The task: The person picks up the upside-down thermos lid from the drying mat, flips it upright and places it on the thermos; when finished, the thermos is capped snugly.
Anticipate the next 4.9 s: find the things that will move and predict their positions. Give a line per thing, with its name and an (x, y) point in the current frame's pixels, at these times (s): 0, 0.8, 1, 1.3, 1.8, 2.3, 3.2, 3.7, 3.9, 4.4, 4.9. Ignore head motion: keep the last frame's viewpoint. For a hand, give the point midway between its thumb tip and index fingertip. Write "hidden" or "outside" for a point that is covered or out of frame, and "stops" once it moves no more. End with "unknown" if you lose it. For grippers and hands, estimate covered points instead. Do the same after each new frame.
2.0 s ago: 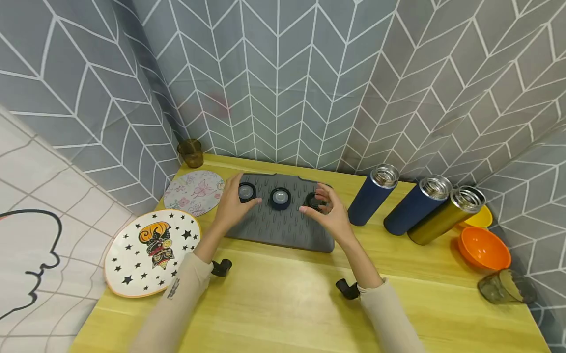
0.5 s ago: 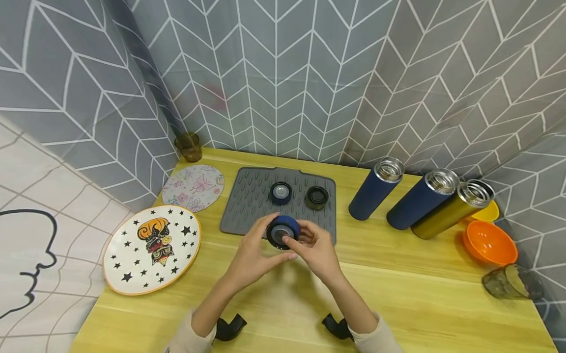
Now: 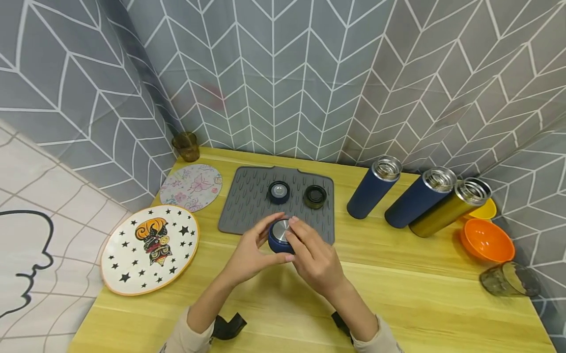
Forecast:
blue lid with silver top: (281, 235) (290, 204) (302, 192) (322, 184) (378, 179) (382, 186) stops
blue thermos: (372, 188) (372, 188) (373, 188) (369, 200) (363, 209) (365, 210) stops
left hand: (285, 234) (294, 207) (307, 193) (328, 185) (380, 179) (387, 184) (384, 185) stops
right hand: (284, 240) (374, 189) (379, 178) (372, 185) (367, 196) stops

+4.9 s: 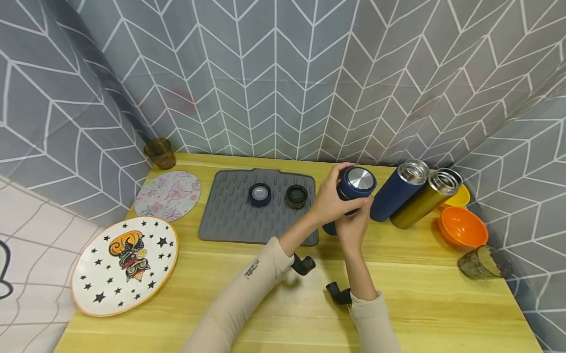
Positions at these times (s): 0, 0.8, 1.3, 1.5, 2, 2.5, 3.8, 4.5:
blue lid with silver top: (357, 182) (357, 183) (357, 183) (359, 182) (359, 182) (362, 171) (352, 155) (352, 155)
blue lid with dark top: (259, 194) (259, 194) (259, 194) (259, 194) (259, 194) (259, 194) (267, 212) (279, 219)
blue thermos: (346, 208) (343, 208) (344, 208) (346, 206) (341, 205) (340, 193) (331, 178) (331, 178)
left hand: (358, 179) (357, 179) (359, 181) (358, 179) (361, 183) (315, 191) (271, 212) (281, 220)
right hand: (346, 194) (346, 194) (346, 194) (347, 194) (344, 193) (343, 182) (315, 205) (279, 220)

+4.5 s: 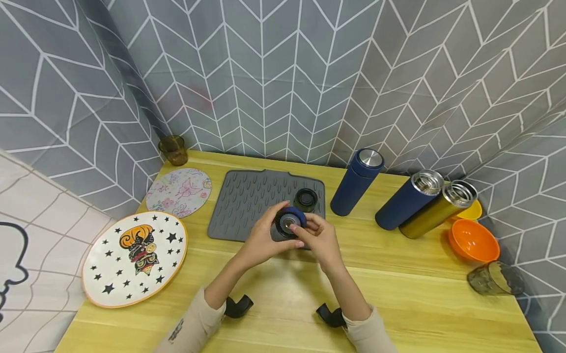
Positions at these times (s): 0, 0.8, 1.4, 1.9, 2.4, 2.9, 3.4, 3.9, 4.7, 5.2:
blue lid with dark top: (290, 222) (287, 221) (310, 194) (330, 195) (331, 197) (338, 196) (354, 192) (374, 196) stops
blue thermos: (408, 201) (408, 201) (408, 201) (409, 199) (408, 199) (380, 212) (360, 218) stops
left hand: (293, 223) (295, 222) (315, 196) (335, 195) (337, 198) (343, 196) (359, 193) (378, 196) stops
right hand: (290, 223) (290, 226) (397, 197) (422, 188) (422, 187) (391, 200) (370, 204) stops

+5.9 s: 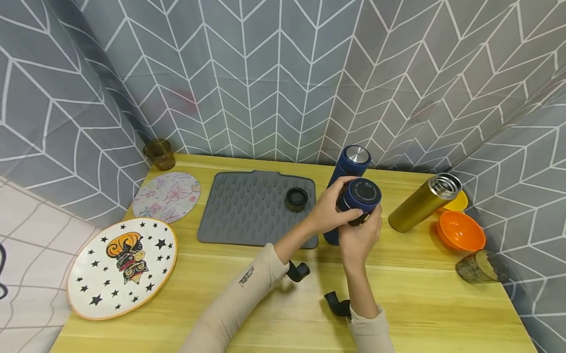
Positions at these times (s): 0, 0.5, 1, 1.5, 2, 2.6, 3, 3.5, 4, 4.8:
blue lid with dark top: (362, 196) (360, 195) (359, 195) (360, 196) (359, 197) (359, 197) (360, 196) (354, 200) (379, 193) (387, 171)
blue thermos: (348, 220) (349, 219) (347, 220) (348, 219) (348, 220) (346, 220) (346, 220) (340, 223) (361, 214) (369, 195)
left hand: (360, 196) (360, 193) (362, 193) (361, 190) (360, 192) (362, 194) (362, 194) (356, 200) (316, 196) (296, 199)
right hand: (356, 202) (357, 201) (356, 200) (357, 201) (355, 200) (355, 202) (354, 202) (343, 207) (364, 199) (379, 181)

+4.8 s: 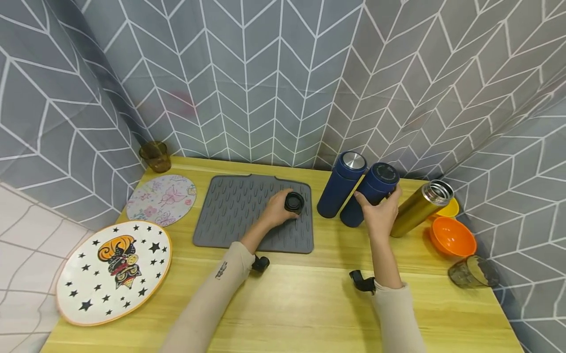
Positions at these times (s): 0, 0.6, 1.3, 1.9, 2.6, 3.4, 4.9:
gold lid with silver top: (294, 203) (292, 224) (295, 224) (292, 226) (301, 200) (311, 198) (367, 204)
blue thermos: (365, 200) (380, 195) stops
gold thermos: (419, 209) (419, 209) (419, 209) (419, 209) (419, 209) (388, 227) (350, 227)
left hand: (293, 203) (293, 224) (291, 222) (297, 230) (305, 201) (313, 200) (370, 203)
right hand: (375, 187) (300, 222) (296, 227) (295, 231) (435, 202) (393, 209) (353, 217)

